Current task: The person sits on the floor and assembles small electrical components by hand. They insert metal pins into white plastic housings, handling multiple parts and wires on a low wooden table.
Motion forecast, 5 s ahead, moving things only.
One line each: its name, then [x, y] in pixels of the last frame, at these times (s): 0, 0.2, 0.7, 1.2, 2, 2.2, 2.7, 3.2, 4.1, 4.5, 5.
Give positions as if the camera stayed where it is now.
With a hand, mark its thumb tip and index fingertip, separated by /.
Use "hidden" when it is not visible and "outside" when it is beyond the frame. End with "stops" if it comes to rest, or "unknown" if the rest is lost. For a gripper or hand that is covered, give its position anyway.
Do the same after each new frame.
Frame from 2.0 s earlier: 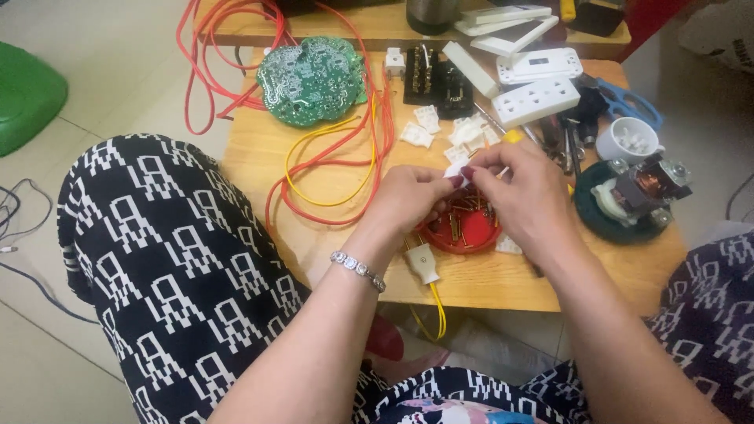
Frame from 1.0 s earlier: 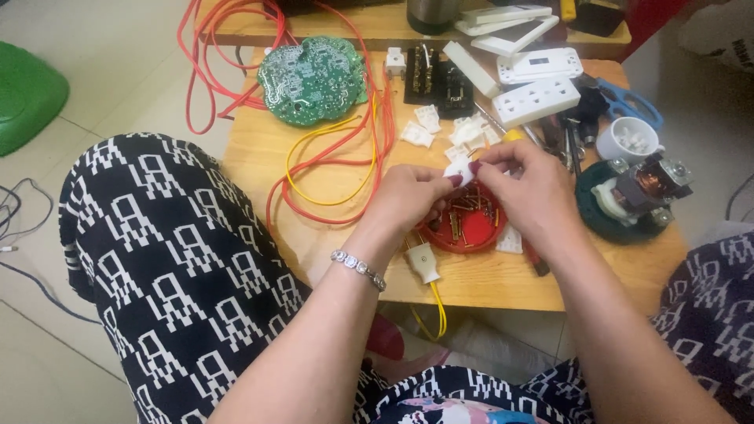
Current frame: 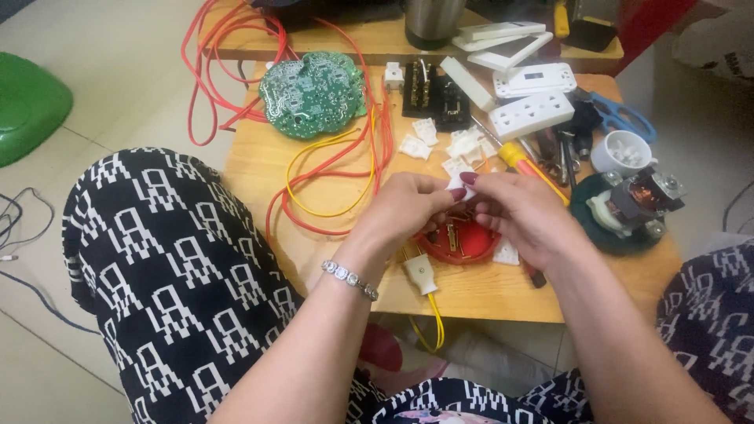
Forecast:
white two-pin plug: [462, 187] [464, 191] [464, 189] [482, 180] [473, 168] [461, 157] [465, 154] [419, 150] [428, 164] stops
left hand: [453, 198]/[453, 195] [455, 203]/[454, 196] [457, 200]/[457, 196] [470, 211]/[476, 164] [461, 183]/[459, 165] [457, 176]/[457, 167] [463, 168]/[466, 160] [423, 163]/[420, 165] [432, 175]/[423, 173] stops
right hand: [469, 182]/[469, 187] [470, 185]/[470, 188] [472, 187]/[471, 188] [488, 170]/[498, 174] [493, 149]/[487, 167] [472, 153]/[470, 161] [465, 160]/[474, 138] [493, 176]/[489, 164] [487, 215]/[469, 201] [490, 210]/[471, 205] [471, 217]/[465, 209]

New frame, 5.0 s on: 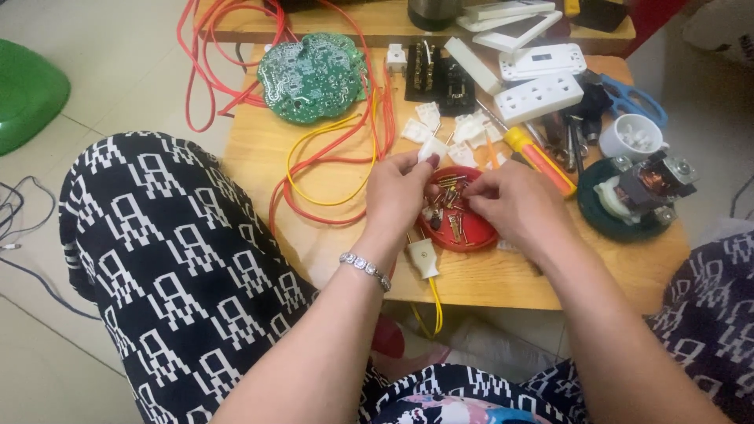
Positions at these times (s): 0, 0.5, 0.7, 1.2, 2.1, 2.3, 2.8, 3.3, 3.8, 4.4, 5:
white two-pin plug: [431, 150] [433, 151] [434, 154] [452, 160] [455, 165] [456, 163] [458, 160] [456, 158] [426, 142] [419, 143] [398, 142]
thin orange screwdriver: [494, 159] [494, 159] [494, 159] [494, 159] [494, 159] [494, 159] [494, 159] [494, 159] [494, 159] [499, 193] [476, 178]
left hand: [434, 163]/[426, 161] [434, 164]/[426, 162] [433, 169]/[431, 163] [442, 180]/[444, 169] [443, 188]/[446, 172] [443, 185]/[445, 170] [446, 185]/[446, 168] [447, 177]/[446, 164] [426, 156]/[416, 152] [419, 157]/[409, 151] [399, 154]/[388, 152]
right hand: [473, 205]/[468, 197] [472, 205]/[468, 200] [468, 198]/[469, 194] [466, 184]/[468, 177] [470, 178]/[470, 174] [472, 178]/[472, 175] [467, 177]/[471, 177] [481, 166]/[485, 161] [524, 187]/[524, 183] [497, 201]/[507, 197] [477, 190]/[455, 161]

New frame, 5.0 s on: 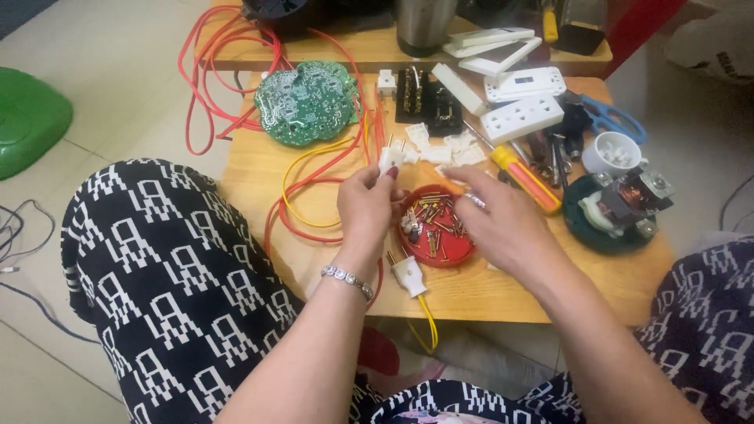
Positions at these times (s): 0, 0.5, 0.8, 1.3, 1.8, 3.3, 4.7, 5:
white two-pin plug: [391, 159] [395, 160] [396, 161] [399, 163] [400, 161] [401, 170] stops
thin orange screwdriver: [464, 193] [459, 188] [457, 189] [456, 192] [460, 191] [444, 203] [446, 201] [449, 199]
left hand: [392, 171]/[382, 169] [397, 173]/[387, 172] [397, 176]/[389, 171] [401, 178]/[391, 173] [403, 176]/[397, 169] stops
right hand: [466, 204]/[445, 177] [461, 195]/[439, 178] [460, 196]/[437, 178] [459, 197]/[439, 179] [459, 196]/[444, 181] [453, 206]/[445, 237] [457, 207]/[447, 227] [454, 210]/[453, 202]

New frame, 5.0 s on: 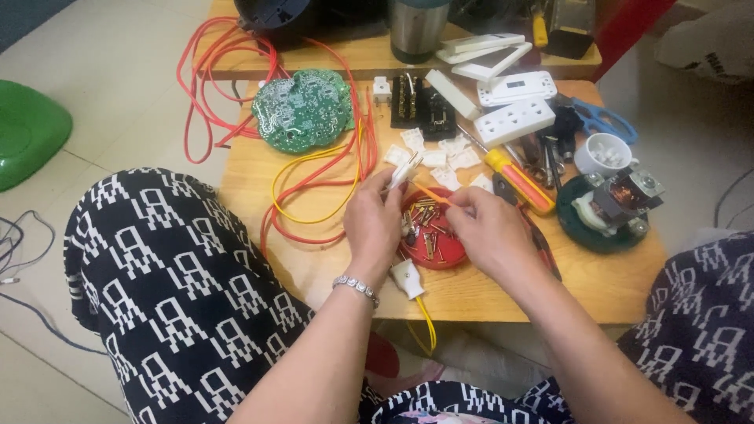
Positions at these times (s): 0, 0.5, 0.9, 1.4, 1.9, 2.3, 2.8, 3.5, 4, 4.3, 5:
right hand: [451, 215]/[451, 207] [449, 214]/[440, 201] [454, 215]/[441, 222] [443, 214]/[437, 200] [444, 216]/[436, 205] [448, 216]/[438, 206] [454, 216]/[438, 197] [452, 217]/[435, 198] [444, 214]/[428, 200] [449, 215]/[436, 196] [449, 223]/[430, 198]

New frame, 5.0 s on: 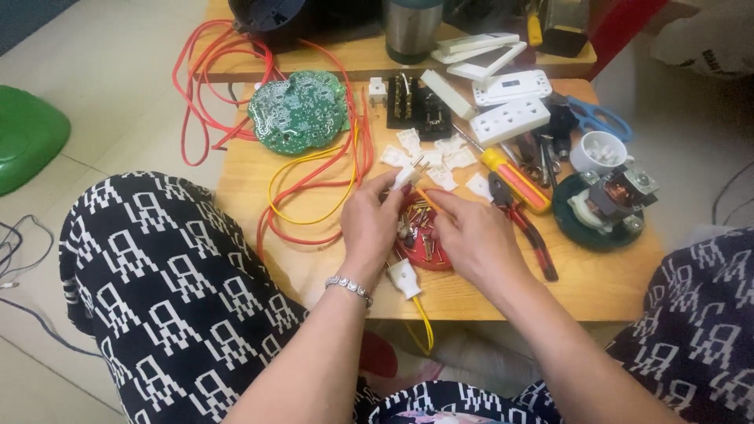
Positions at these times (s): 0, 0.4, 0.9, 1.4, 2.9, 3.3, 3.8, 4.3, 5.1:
right hand: [444, 222]/[426, 198] [439, 214]/[428, 201] [444, 216]/[426, 201] [442, 208]/[445, 211] [439, 214]/[434, 194] [442, 217]/[425, 198] [435, 208]/[427, 201] [432, 217]/[416, 194] [431, 212]/[428, 195]

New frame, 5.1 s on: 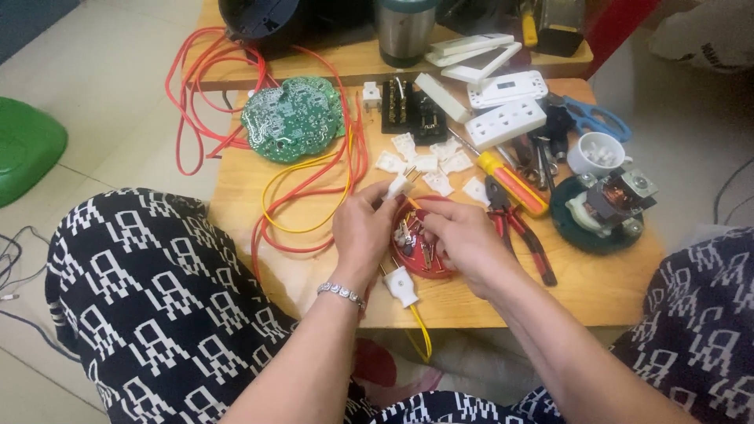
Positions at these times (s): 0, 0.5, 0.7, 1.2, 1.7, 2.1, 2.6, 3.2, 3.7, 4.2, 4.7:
white two-pin plug: [399, 186] [396, 183] [398, 183] [395, 181] [402, 169] [440, 184] [464, 180] [456, 178] [455, 179] [460, 176] [455, 182]
thin orange screwdriver: [425, 217] [421, 213] [423, 212] [423, 211] [465, 199] [489, 181] [516, 174] [502, 180] [495, 181] [503, 181] [497, 187]
left hand: [400, 203]/[400, 188] [401, 198]/[399, 185] [401, 199]/[401, 185] [399, 197]/[398, 184] [409, 180]/[395, 168] [438, 219]/[434, 166] [437, 227]/[445, 207] [442, 208]/[440, 188] [428, 188]/[444, 205] [427, 199]/[441, 200] [441, 207]/[441, 199]
right hand: [427, 219]/[424, 201] [424, 222]/[411, 204] [423, 221]/[412, 203] [424, 213]/[416, 197] [446, 202]/[437, 190] [452, 173]/[458, 185] [476, 162]/[483, 177] [469, 163]/[469, 178] [462, 168]/[465, 178] [470, 164]/[470, 178] [464, 172]/[466, 187]

